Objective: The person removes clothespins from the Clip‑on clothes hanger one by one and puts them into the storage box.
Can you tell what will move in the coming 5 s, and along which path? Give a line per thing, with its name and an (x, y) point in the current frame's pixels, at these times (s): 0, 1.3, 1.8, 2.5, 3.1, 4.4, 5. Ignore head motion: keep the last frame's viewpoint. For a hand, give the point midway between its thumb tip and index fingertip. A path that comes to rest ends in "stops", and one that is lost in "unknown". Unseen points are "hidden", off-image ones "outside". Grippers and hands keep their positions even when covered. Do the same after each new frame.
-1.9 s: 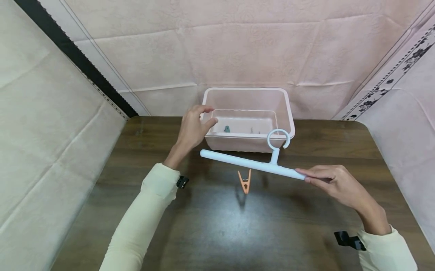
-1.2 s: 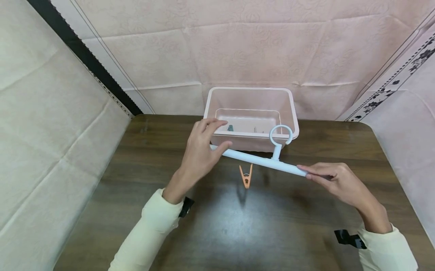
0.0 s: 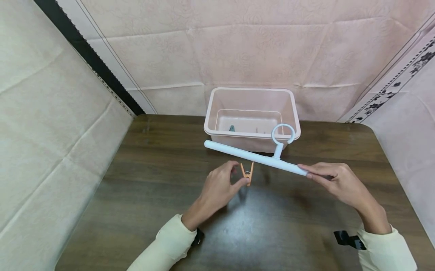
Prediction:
orange clothespin: (247, 175) (242, 172) (243, 168) (243, 166) (245, 163) (241, 167) (237, 162)
left hand: (243, 173) (243, 174) (239, 173) (235, 169) (237, 164) (232, 174) (231, 165)

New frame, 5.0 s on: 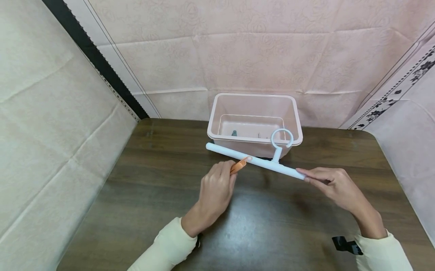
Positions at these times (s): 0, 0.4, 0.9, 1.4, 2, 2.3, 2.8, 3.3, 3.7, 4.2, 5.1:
light blue clip-on hanger: (273, 165) (272, 167) (274, 169) (275, 170) (277, 171) (277, 172) (277, 173) (274, 175) (270, 178) (260, 185) (246, 200)
orange clothespin: (239, 166) (234, 149) (233, 130) (233, 120) (232, 117) (233, 118) hidden hidden hidden hidden hidden
left hand: (233, 168) (230, 152) (228, 131) (228, 121) (228, 119) (229, 120) (232, 120) (231, 121) (233, 131) (239, 151) (232, 163)
right hand: (300, 177) (300, 178) (301, 179) (303, 181) (304, 182) (304, 182) (303, 182) (301, 184) (298, 186) (287, 192) (269, 205)

